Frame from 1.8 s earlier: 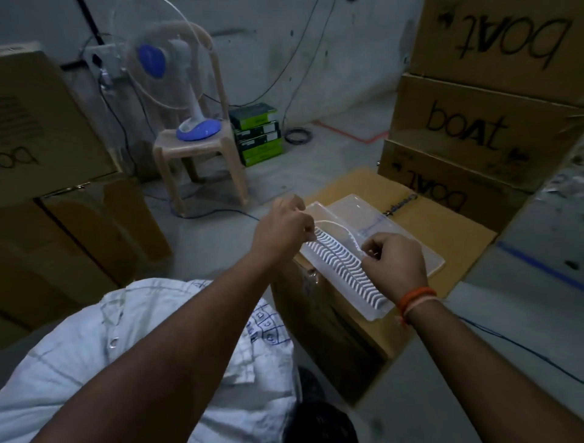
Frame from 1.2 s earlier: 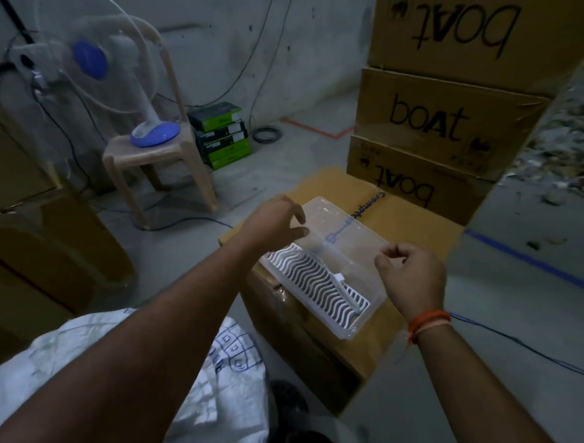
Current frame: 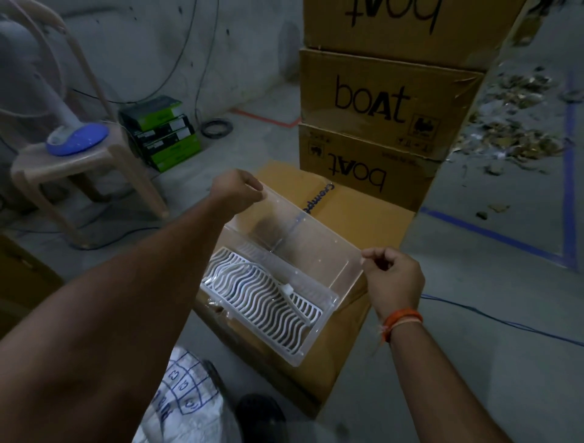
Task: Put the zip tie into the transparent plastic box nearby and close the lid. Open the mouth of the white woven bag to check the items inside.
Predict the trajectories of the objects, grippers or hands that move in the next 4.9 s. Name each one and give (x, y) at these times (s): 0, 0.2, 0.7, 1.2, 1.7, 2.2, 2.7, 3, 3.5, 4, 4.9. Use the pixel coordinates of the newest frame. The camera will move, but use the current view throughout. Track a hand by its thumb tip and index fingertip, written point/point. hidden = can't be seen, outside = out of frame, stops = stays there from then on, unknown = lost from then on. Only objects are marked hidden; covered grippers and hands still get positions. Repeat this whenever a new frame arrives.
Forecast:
transparent plastic box lid: (297, 242) (295, 236) (292, 241) (280, 255) (257, 283) (259, 283) (261, 283) (256, 287) (255, 287) (263, 286) (253, 287)
white woven bag: (182, 406) (182, 406) (182, 406) (182, 406) (182, 406) (182, 406) (182, 406) (182, 406) (182, 406) (182, 406) outside
left hand: (264, 194)/(258, 193) (257, 158)/(248, 188) (224, 204)/(214, 201) (197, 227)/(198, 217) (177, 247)/(180, 238) (183, 252)/(186, 244) (187, 248)/(192, 240) (207, 225)/(213, 220) (208, 226)/(215, 220) (188, 251)/(197, 237) outside
right hand: (366, 261)/(363, 254) (366, 246)/(373, 232) (369, 270)/(367, 263) (337, 312)/(338, 310) (295, 341)/(297, 331) (299, 346)/(301, 335) (307, 329)/(308, 319) (332, 295)/(330, 288) (330, 295)/(327, 292) (297, 326)/(310, 304) outside

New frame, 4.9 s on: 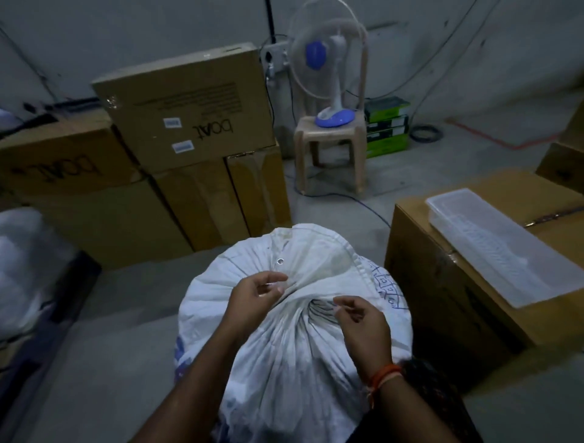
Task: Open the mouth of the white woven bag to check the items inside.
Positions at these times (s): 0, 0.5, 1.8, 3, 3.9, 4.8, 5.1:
white woven bag: (294, 324) (282, 303) (268, 363) (291, 342) (280, 347) (279, 339) (283, 332)
left hand: (282, 288)/(287, 281) (292, 289)/(296, 274) (216, 372)/(218, 363) (236, 268)/(241, 261) (236, 273)/(234, 257) (216, 271)/(214, 263) (224, 267)/(218, 270)
right hand: (336, 311)/(332, 304) (310, 285)/(319, 282) (289, 390)/(290, 367) (290, 393)/(291, 370) (328, 295)/(325, 284) (373, 301)/(363, 265) (367, 304)/(357, 265)

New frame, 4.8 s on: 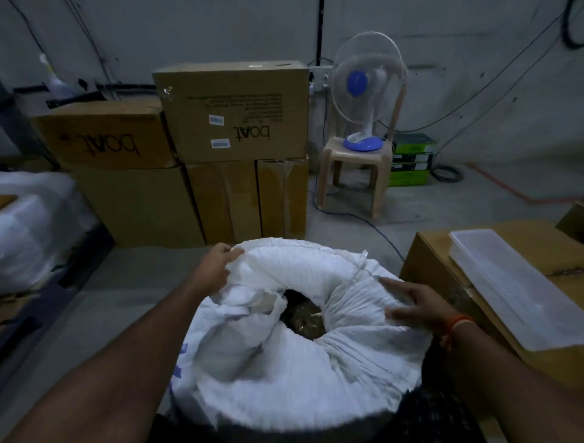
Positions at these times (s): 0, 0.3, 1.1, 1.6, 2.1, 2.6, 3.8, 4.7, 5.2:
white woven bag: (301, 333) (302, 335) (293, 346) (298, 350) (296, 350) (295, 351) (296, 351) (300, 337) (299, 323)
left hand: (242, 262)/(240, 254) (248, 260)/(241, 262) (307, 391)/(290, 335) (306, 373)/(296, 366) (256, 365)/(266, 346) (214, 359)/(206, 344) (208, 377)/(197, 369) (246, 316)/(240, 303) (230, 264)/(244, 255)
right hand: (389, 318)/(382, 282) (379, 321)/(374, 283) (307, 400)/(306, 372) (327, 389)/(325, 364) (323, 391)/(321, 368) (323, 416)/(317, 384) (326, 436)/(307, 424) (340, 281)/(337, 280) (352, 273)/(344, 265)

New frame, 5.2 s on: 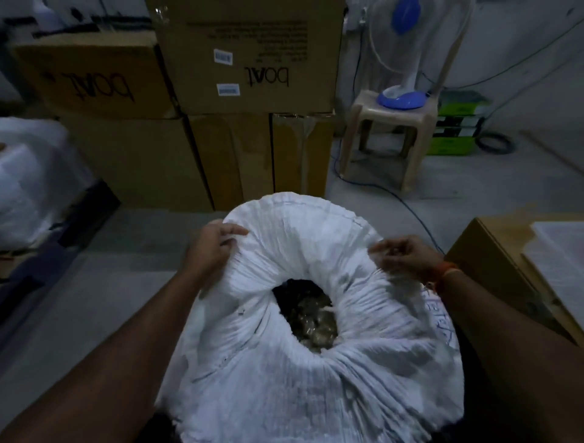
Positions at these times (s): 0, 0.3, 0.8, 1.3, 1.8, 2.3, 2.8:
white woven bag: (310, 324) (320, 305) (319, 317) (305, 345) (306, 354) (312, 368) (307, 374)
left hand: (228, 244)/(246, 234) (250, 205)/(265, 196) (242, 235)/(253, 221) (233, 325)/(222, 319) (195, 358)/(184, 330) (202, 372)/(194, 334) outside/(297, 397)
right hand: (384, 265)/(374, 256) (407, 245)/(405, 236) (395, 260)/(402, 256) (405, 326)/(414, 314) (431, 379)/(441, 339) (434, 389)/(448, 344) outside/(337, 409)

